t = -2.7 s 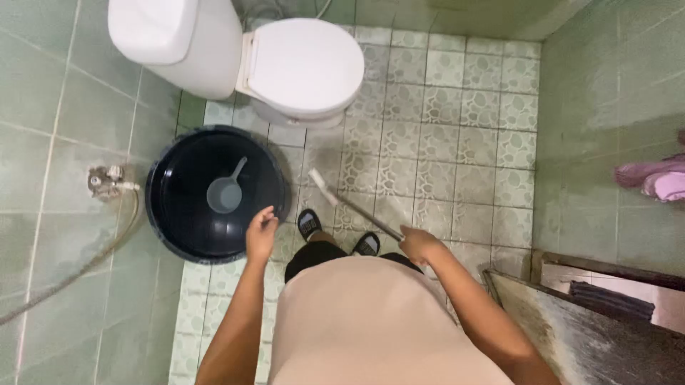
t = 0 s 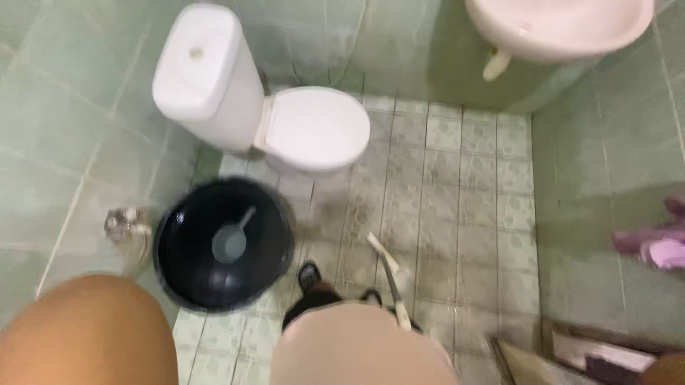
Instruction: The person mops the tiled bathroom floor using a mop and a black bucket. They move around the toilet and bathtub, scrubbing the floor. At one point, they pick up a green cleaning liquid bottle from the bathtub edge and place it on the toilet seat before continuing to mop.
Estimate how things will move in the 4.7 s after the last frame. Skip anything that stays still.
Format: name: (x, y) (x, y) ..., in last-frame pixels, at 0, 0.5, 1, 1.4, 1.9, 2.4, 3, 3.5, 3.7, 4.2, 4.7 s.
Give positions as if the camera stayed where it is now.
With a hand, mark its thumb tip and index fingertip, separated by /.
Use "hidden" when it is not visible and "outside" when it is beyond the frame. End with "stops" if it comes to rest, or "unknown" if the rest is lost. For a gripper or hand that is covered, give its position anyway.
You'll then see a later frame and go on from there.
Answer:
long-handled floor squeegee with white head: (390, 280) (390, 280) (390, 280) (394, 245) (436, 236) (393, 217) (348, 206) (432, 242) (355, 229) (375, 277) (383, 321)

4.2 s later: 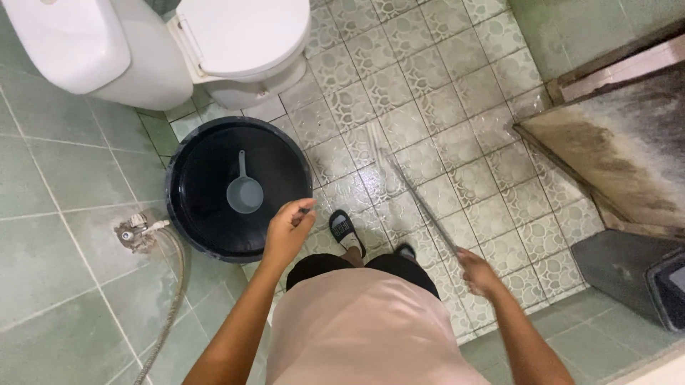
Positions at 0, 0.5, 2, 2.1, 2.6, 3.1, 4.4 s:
long-handled floor squeegee with white head: (422, 203) (443, 237) (423, 238) (422, 218) (508, 304) (494, 232) (578, 347)
left hand: (315, 217)/(316, 203) (338, 266)/(341, 254) (438, 270)/(444, 260) (443, 257)/(451, 247) (488, 187)/(496, 182) (502, 206)/(509, 200) (609, 273)/(615, 267)
right hand: (460, 255)/(459, 250) (435, 297)/(436, 296) (418, 281)/(420, 275) (421, 271)/(419, 265) (466, 339)/(472, 332) (459, 266)/(459, 263) (540, 364)/(535, 361)

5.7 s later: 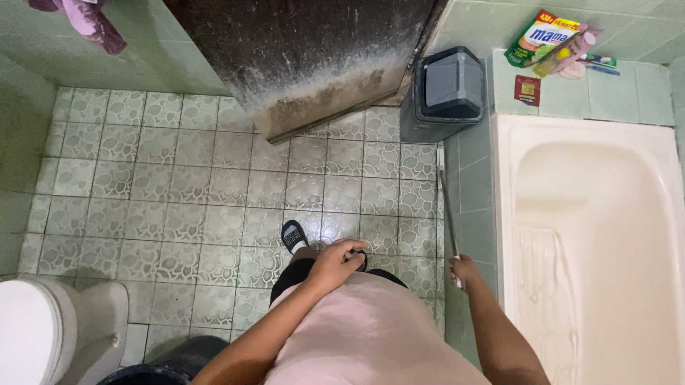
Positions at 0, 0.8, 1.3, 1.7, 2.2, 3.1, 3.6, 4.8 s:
long-handled floor squeegee with white head: (447, 214) (358, 214) (451, 219) (412, 200) (381, 176) (331, 182) (434, 190) (413, 208)
left hand: (360, 258)/(365, 246) (358, 255)/(363, 244) (357, 250)/(361, 240) (356, 247)/(362, 238) (348, 240)/(352, 230) (349, 226)/(351, 215) (365, 218)/(368, 211) (349, 224)/(353, 218)
right hand: (452, 261)/(456, 258) (391, 257)/(397, 252) (463, 265)/(464, 261) (414, 250)/(418, 245) (404, 214)/(406, 213) (357, 214)/(358, 210) (465, 236)/(466, 239) (453, 256)/(451, 255)

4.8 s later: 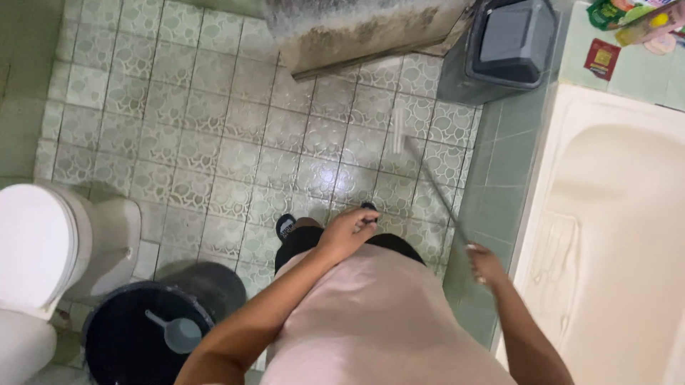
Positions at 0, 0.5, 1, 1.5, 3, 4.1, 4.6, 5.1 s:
long-handled floor squeegee with white head: (437, 190) (433, 184) (254, 197) (359, 200) (217, 163) (248, 9) (174, 138) (185, 76)
left hand: (373, 226)/(377, 216) (318, 241)/(324, 228) (255, 251)/(264, 237) (244, 247)/(252, 233) (204, 239)/(205, 224) (149, 145)/(154, 140) (113, 146)/(113, 135) (52, 167)/(67, 160)
right hand: (469, 250)/(466, 247) (437, 240)/(439, 239) (288, 231)/(299, 223) (392, 255)/(396, 250) (247, 212)/(248, 205) (286, 43)/(291, 34) (225, 144)/(223, 135) (229, 97)/(242, 95)

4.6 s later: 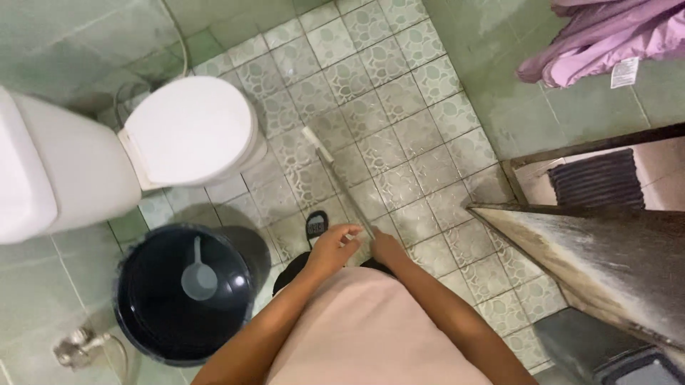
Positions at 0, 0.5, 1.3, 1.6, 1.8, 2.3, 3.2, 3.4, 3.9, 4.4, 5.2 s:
long-handled floor squeegee with white head: (345, 190) (407, 180) (388, 151) (368, 139) (419, 128) (481, 127) (349, 104) (410, 111) (300, 93) (342, 51) (340, 42)
left hand: (356, 242)/(360, 228) (302, 200)/(309, 193) (385, 163)/(384, 158) (383, 154)/(384, 148) (382, 150)/(382, 142) (375, 138)/(373, 133) (275, 98)/(281, 95) (262, 90)/(269, 89) (254, 86)/(259, 86) (285, 66)/(287, 63) (352, 41)/(347, 40)
right hand: (372, 241)/(374, 227) (420, 237)/(423, 237) (415, 202)/(416, 197) (410, 174)/(411, 171) (459, 170)/(459, 167) (508, 175)/(510, 182) (385, 142)/(386, 142) (420, 152)/(424, 155) (316, 146)/(325, 141) (379, 78)/(378, 83) (376, 70)/(373, 71)

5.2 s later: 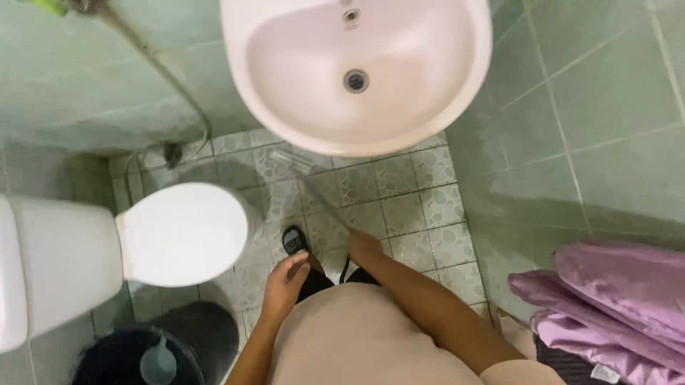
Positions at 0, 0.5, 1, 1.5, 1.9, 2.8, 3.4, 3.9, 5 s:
long-handled floor squeegee with white head: (322, 200) (363, 242) (372, 272) outside outside outside outside outside outside
left hand: (306, 266)/(306, 254) (328, 244)/(334, 236) (322, 229)/(331, 226) (332, 355)/(344, 362) outside unknown
right hand: (352, 243)/(353, 235) (386, 297)/(397, 294) (324, 311)/(318, 307) outside outside outside outside outside outside

